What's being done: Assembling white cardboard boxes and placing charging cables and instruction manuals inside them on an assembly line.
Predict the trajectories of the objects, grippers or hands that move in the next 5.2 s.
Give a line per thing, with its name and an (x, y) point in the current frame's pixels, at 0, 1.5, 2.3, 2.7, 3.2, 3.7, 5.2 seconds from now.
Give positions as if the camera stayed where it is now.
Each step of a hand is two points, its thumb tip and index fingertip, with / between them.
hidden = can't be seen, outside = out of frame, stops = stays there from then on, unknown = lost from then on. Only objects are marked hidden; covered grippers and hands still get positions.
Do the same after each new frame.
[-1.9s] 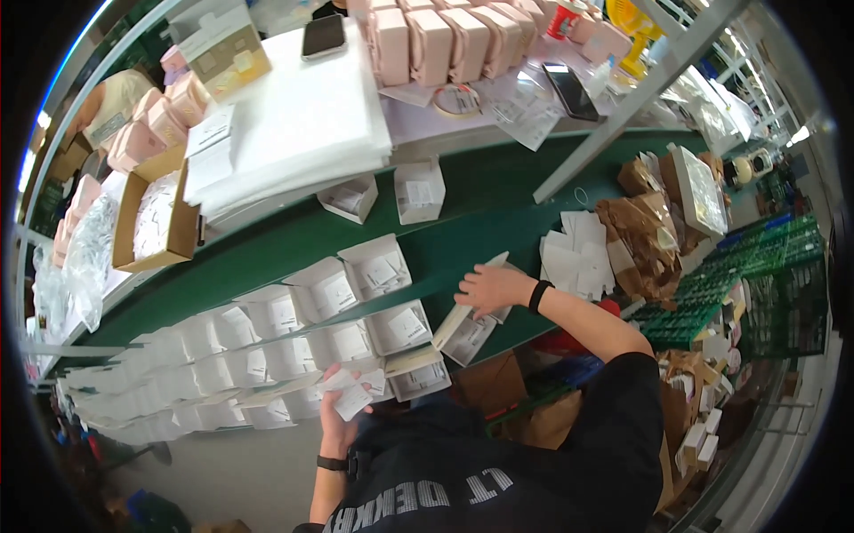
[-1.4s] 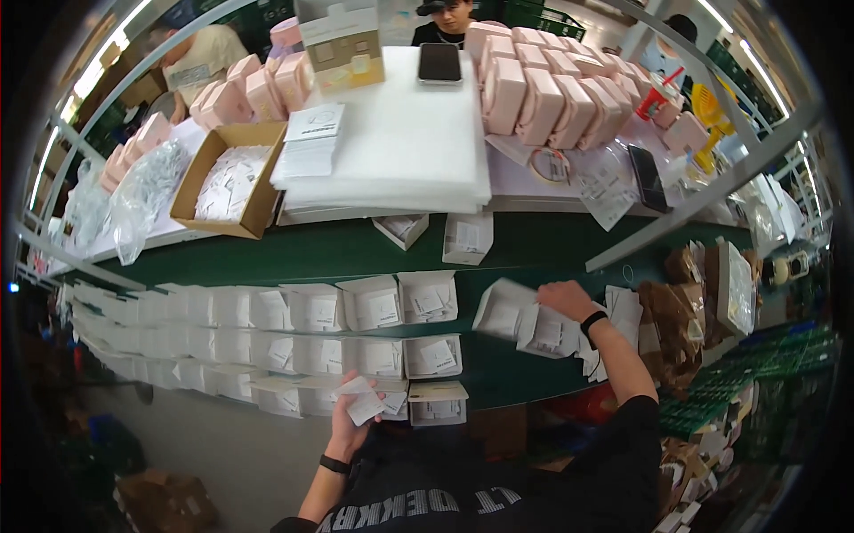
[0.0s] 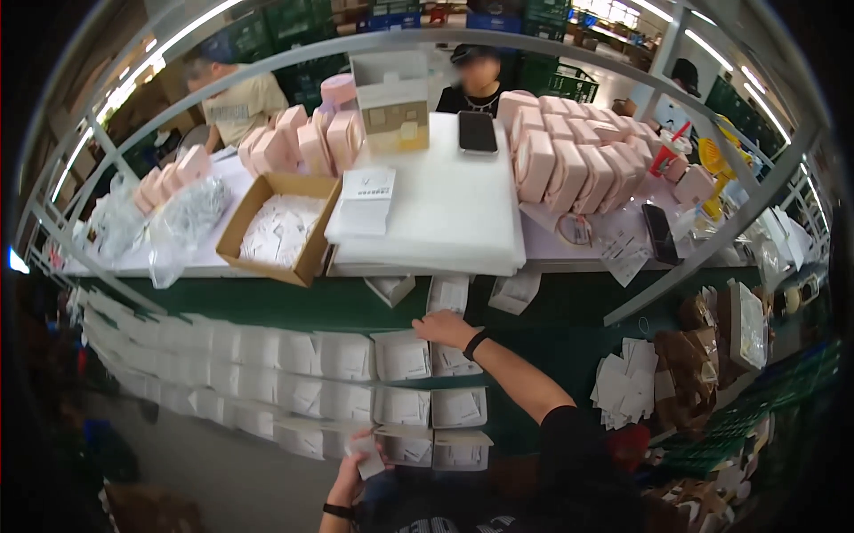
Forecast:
bunch of white paper cards: (366, 456) hidden (339, 503) (340, 485) (354, 495) (369, 505) (372, 518)
open white cardboard box: (403, 356) (533, 304) (334, 291) stops
open white cardboard box: (403, 406) (403, 406) (405, 405) (427, 394) (529, 333) (529, 303) (457, 287)
open white cardboard box: (459, 406) (459, 406) (456, 410) (481, 407) (551, 377) hidden hidden
open white cardboard box: (407, 448) (407, 448) (407, 448) (407, 448) (407, 448) (407, 448) (489, 377)
open white cardboard box: (462, 452) (462, 452) (462, 452) (462, 452) (462, 452) (462, 452) (512, 419)
left hand: (365, 456)/(368, 435) (342, 519)/(344, 515) (342, 503)/(344, 494) (344, 486)/(344, 478) (358, 506)/(358, 501) (362, 510)/(359, 502) (368, 526)/(370, 520)
right hand: (419, 335)/(421, 322) (553, 246)/(558, 238) (424, 398)/(432, 382) (460, 387)/(465, 380) (560, 336)/(566, 337) (551, 270)/(558, 267) (526, 381)/(536, 382)

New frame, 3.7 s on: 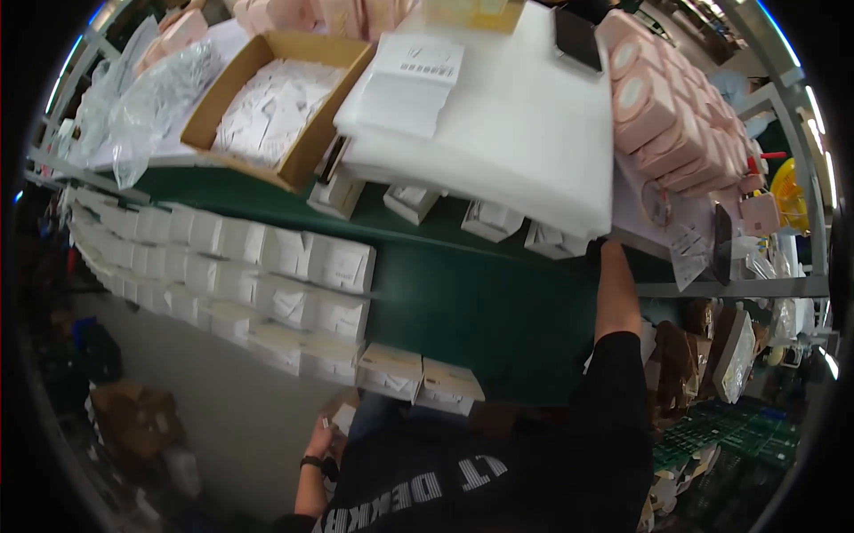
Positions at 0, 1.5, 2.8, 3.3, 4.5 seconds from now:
bunch of white paper cards: (342, 420) (342, 428) (331, 423) (313, 417) (357, 409)
open white cardboard box: (554, 240) (303, 206) stops
open white cardboard box: (390, 373) (497, 328) (358, 207) stops
open white cardboard box: (448, 388) (508, 367) hidden hidden hidden
open white cardboard box: (287, 253) (287, 253) (287, 253) (291, 252) (591, 218)
left hand: (334, 425)/(332, 414) (337, 436)/(340, 430) (340, 427)/(341, 417) (308, 405)/(308, 395) (358, 413)/(359, 404)
right hand: (587, 214)/(594, 213) (535, 335)/(543, 339) (439, 253)/(444, 244) (332, 235)/(340, 227) (630, 187)/(636, 179)

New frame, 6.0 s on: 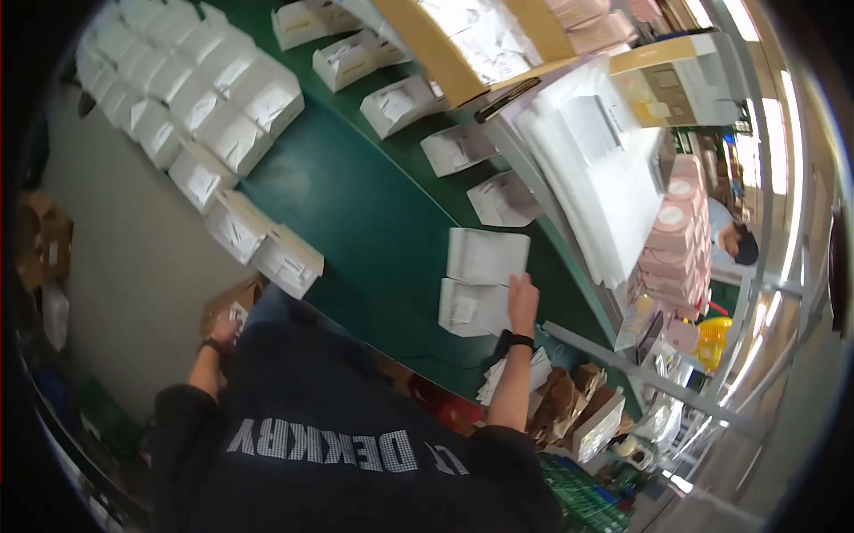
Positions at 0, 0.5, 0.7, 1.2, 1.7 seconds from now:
bunch of white paper cards: (236, 317) (238, 331) (245, 335) (232, 320) (229, 318)
open white cardboard box: (486, 256) (528, 243) (536, 237) (512, 216) (512, 216)
open white cardboard box: (239, 227) (239, 227) (239, 227) (239, 227) (306, 241)
open white cardboard box: (288, 261) (288, 261) (288, 261) (288, 261) (337, 294)
left hand: (239, 323)/(239, 313) (241, 342)/(241, 330) (245, 348)/(244, 338) (235, 322)/(232, 312) (231, 304)/(230, 295)
right hand: (512, 276)/(519, 279) (567, 240)/(572, 241) (576, 245)/(579, 244) (280, 241)/(295, 218) (345, 259)/(353, 259)

